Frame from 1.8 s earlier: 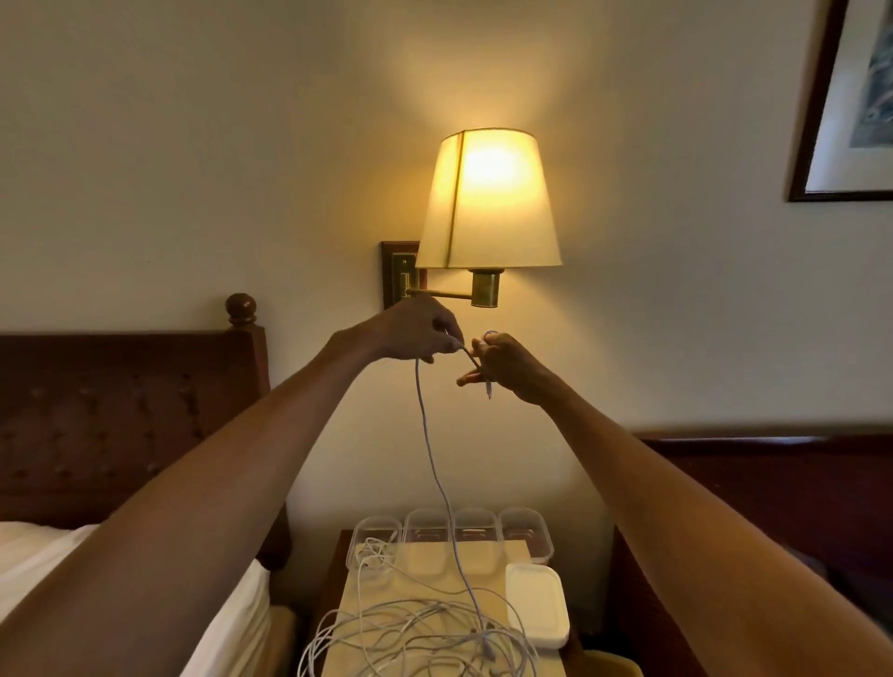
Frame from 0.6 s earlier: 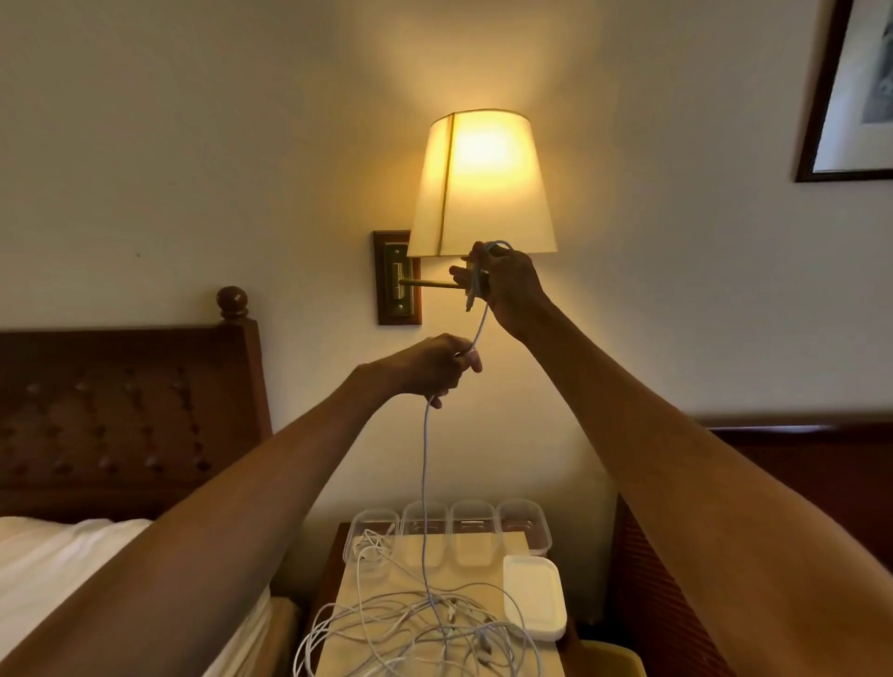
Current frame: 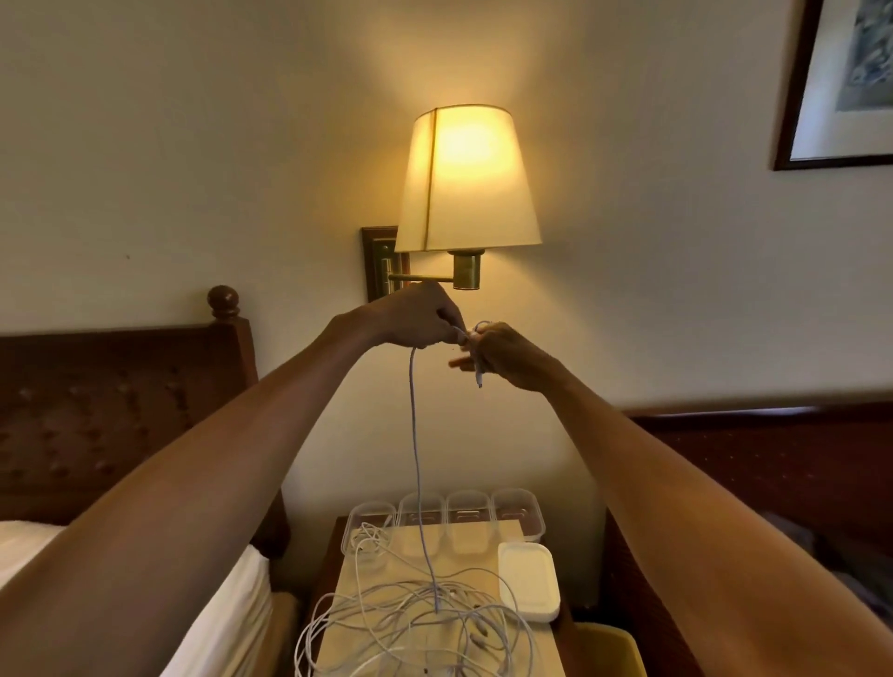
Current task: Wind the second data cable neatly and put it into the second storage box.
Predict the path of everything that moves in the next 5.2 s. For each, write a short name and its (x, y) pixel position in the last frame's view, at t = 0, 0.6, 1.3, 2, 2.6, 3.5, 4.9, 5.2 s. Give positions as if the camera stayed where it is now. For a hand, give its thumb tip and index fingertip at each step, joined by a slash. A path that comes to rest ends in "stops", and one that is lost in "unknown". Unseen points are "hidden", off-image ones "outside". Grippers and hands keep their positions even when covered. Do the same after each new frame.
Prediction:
white data cable: (414, 377) (465, 354) (518, 359) (464, 374) (482, 371) (448, 389) (448, 397) (449, 396)
left hand: (461, 336)/(465, 339) (433, 352)/(443, 367) (485, 362)/(492, 372) (418, 361)/(429, 372) (460, 410)/(469, 412) (399, 353)/(400, 358) (431, 375)/(440, 384) (435, 382)/(446, 391)
right hand: (464, 336)/(461, 348) (487, 323)/(457, 333) (517, 315)/(513, 338) (484, 340)/(456, 358) (473, 339)/(460, 354) (456, 353)/(470, 379) (463, 358)/(478, 388) (461, 358)/(480, 387)

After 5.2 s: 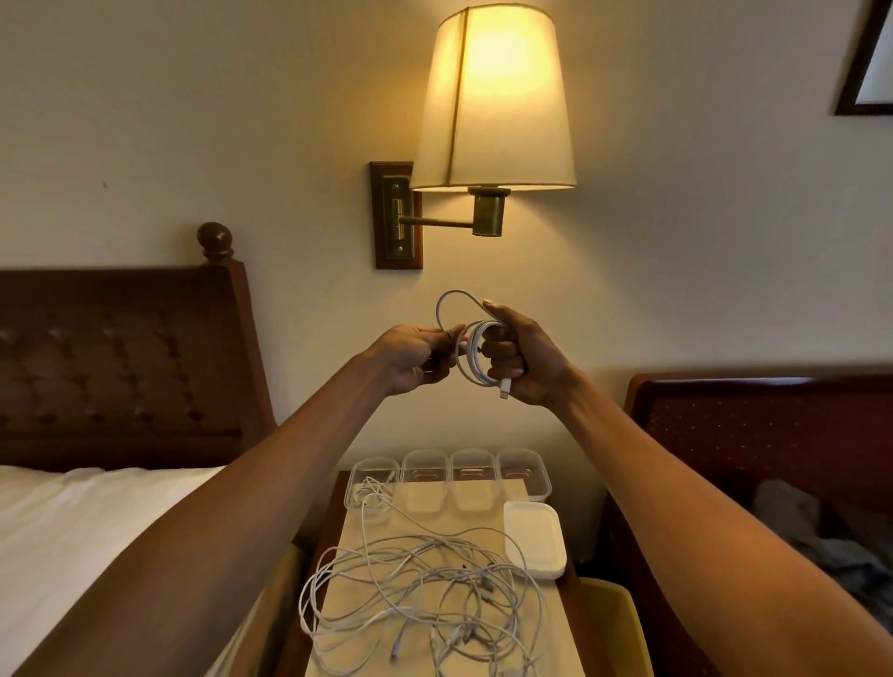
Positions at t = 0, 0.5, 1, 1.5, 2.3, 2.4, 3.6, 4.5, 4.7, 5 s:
white data cable: (473, 350) (469, 343) (476, 331) (491, 350) (480, 334) (469, 338) (463, 338) (478, 333) (467, 333) (461, 331)
left hand: (456, 334)/(468, 344) (442, 319)/(460, 335) (485, 351)/(473, 322) (428, 367)/(450, 371) (401, 346)/(409, 357) (399, 353)/(406, 355) (457, 341)/(463, 348) (460, 386)/(468, 359) (457, 376)/(456, 377) (459, 364)/(454, 344)
right hand: (488, 309)/(512, 340) (489, 308)/(505, 340) (499, 302)/(505, 333) (514, 308)/(513, 334) (508, 293)/(505, 320) (498, 292)/(494, 322) (490, 304)/(467, 336) (506, 295)/(491, 314) (502, 296)/(480, 317) (491, 291)/(471, 317)

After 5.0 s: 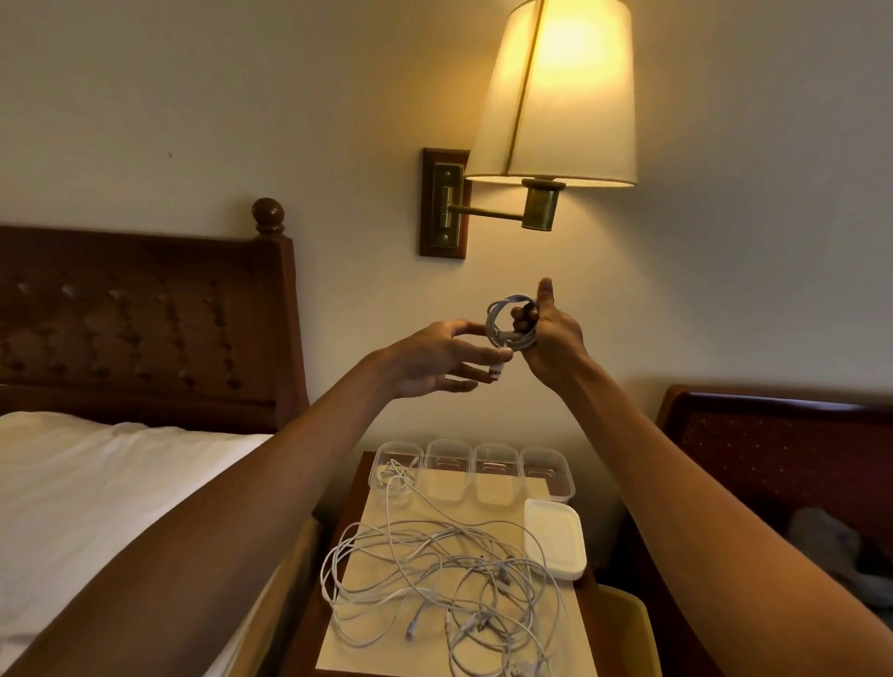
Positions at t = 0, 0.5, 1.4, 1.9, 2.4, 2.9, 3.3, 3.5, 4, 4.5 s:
white data cable: (508, 322) (490, 333) (465, 326) (456, 338) (444, 356) (430, 423) (435, 440) (439, 436) (432, 429) (412, 457)
thin white cable: (388, 523) (388, 523) (388, 523) (388, 523) (388, 523) (388, 523) (389, 531) (384, 531) (384, 532) (367, 553)
left hand: (507, 354)/(500, 334) (480, 336)/(483, 339) (454, 325)/(454, 320) (442, 334)/(441, 335) (436, 363)/(436, 365) (388, 445)/(387, 449) (417, 478)/(395, 463) (412, 472)/(395, 469) (394, 512)/(390, 522) (390, 522)/(376, 525)
right hand: (542, 284)/(519, 309) (521, 295)/(493, 326) (490, 328)/(470, 344) (464, 350)/(454, 357) (458, 366)/(449, 372) (442, 426)/(441, 433) (445, 444)/(446, 448) (447, 440)/(447, 444) (442, 430)/(441, 433) (422, 450)/(428, 451)

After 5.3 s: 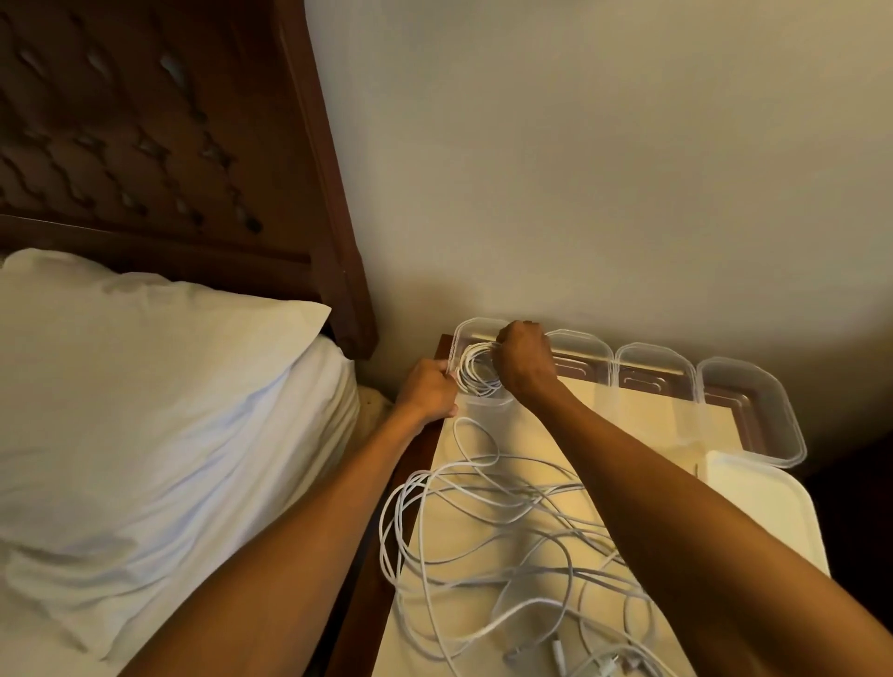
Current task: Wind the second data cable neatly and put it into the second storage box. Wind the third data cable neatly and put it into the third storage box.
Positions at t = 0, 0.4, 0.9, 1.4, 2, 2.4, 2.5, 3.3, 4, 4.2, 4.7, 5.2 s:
white data cable: (477, 368) (480, 372) (482, 375) (481, 373) (485, 376) (498, 385) stops
white data cable: hidden hidden hidden hidden hidden (533, 478) (558, 500) (622, 446) (633, 301) (642, 223) (729, 55) (664, 13)
left hand: (454, 377)/(466, 378) (456, 378)/(464, 389) (465, 372)/(471, 379) (450, 373)/(463, 370) (460, 371)/(458, 367) (538, 443)/(538, 441) (561, 500)/(553, 499) (607, 455)/(601, 439) (579, 373)/(579, 379) (593, 221)/(588, 236) (678, 63)/(678, 111) (635, 31)/(609, 71)
right hand: (501, 351)/(503, 347) (501, 348)/(494, 345) (492, 351)/(499, 314) (488, 383)/(482, 360) (497, 381)/(491, 361) (557, 456)/(543, 449) (579, 500)/(564, 494) (677, 511)/(654, 521) (823, 316)/(757, 325) (804, 332)/(759, 352) outside/(860, 298) outside

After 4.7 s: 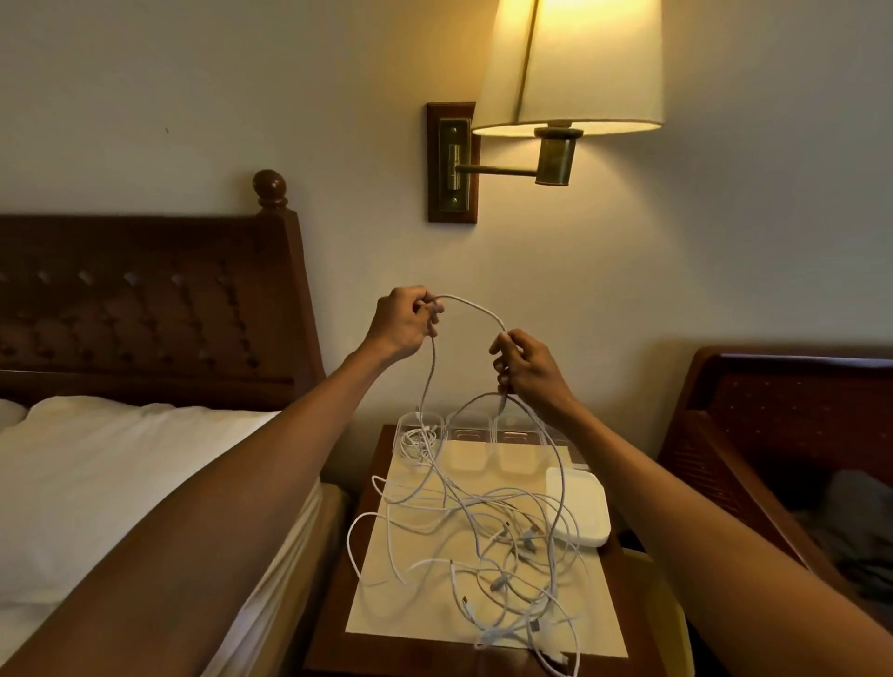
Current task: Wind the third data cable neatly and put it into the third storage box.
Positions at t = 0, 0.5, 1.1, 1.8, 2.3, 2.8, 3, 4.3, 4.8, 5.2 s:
white data cable: (446, 297) (428, 289) (430, 249) (384, 238) (411, 273) (446, 338) (440, 330) (523, 255) (530, 256) (518, 256)
left hand: (433, 300)/(439, 310) (421, 293)/(419, 300) (434, 165)/(437, 184) (410, 144)/(411, 148) (455, 185)/(465, 208) (504, 277)/(513, 280) (499, 274)/(500, 280) (504, 270)/(518, 289) (525, 247)/(524, 250) (498, 219)/(491, 220)
right hand: (503, 338)/(493, 356) (517, 313)/(508, 335) (481, 255)/(470, 264) (530, 176)/(513, 206) (521, 201)/(510, 228) (540, 182)/(520, 180) (521, 214)/(509, 220) (560, 169)/(525, 183) (526, 245)/(510, 267) (520, 233)/(483, 279)

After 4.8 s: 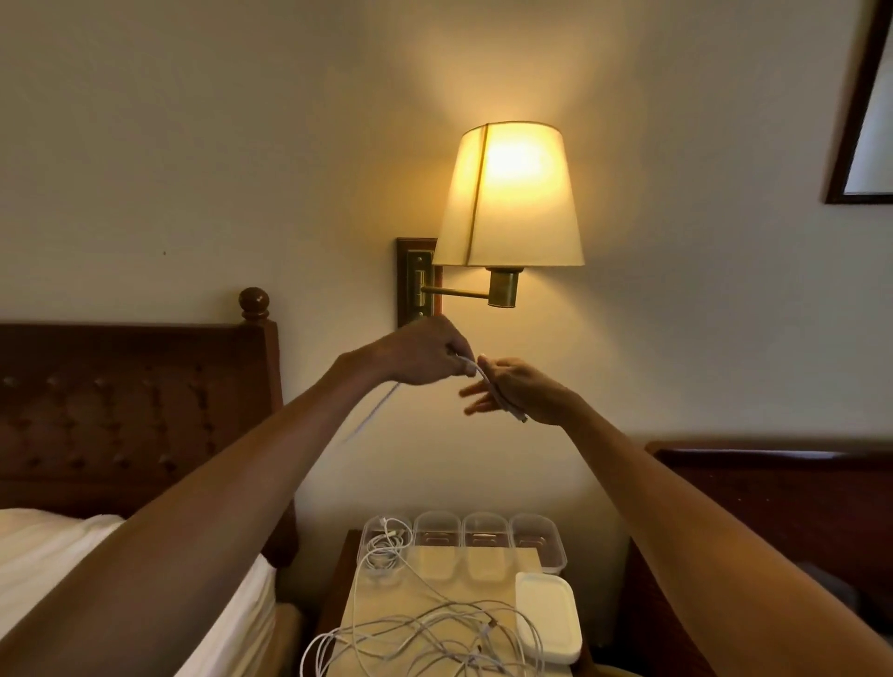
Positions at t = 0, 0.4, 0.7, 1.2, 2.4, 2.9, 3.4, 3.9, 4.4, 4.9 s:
white data cable: (481, 373) (471, 374) (462, 369) (493, 380) (472, 385) (475, 387) (498, 366) (486, 418) (455, 419) (459, 404)
left hand: (475, 368)/(475, 370) (452, 344)/(447, 343) (430, 369)/(444, 382) (466, 407)/(475, 423) (385, 384)/(380, 394) (431, 362)/(444, 370) (429, 411)/(438, 426) (471, 408)/(475, 416) (437, 378)/(448, 375) (450, 382)/(455, 384)
right hand: (478, 364)/(465, 381) (472, 355)/(441, 396) (473, 326)/(433, 341) (482, 338)/(474, 345) (483, 356)/(496, 379) (487, 357)/(502, 379) (521, 324)/(512, 348) (474, 373)/(454, 407) (467, 362)/(458, 408) (476, 363)/(479, 389)

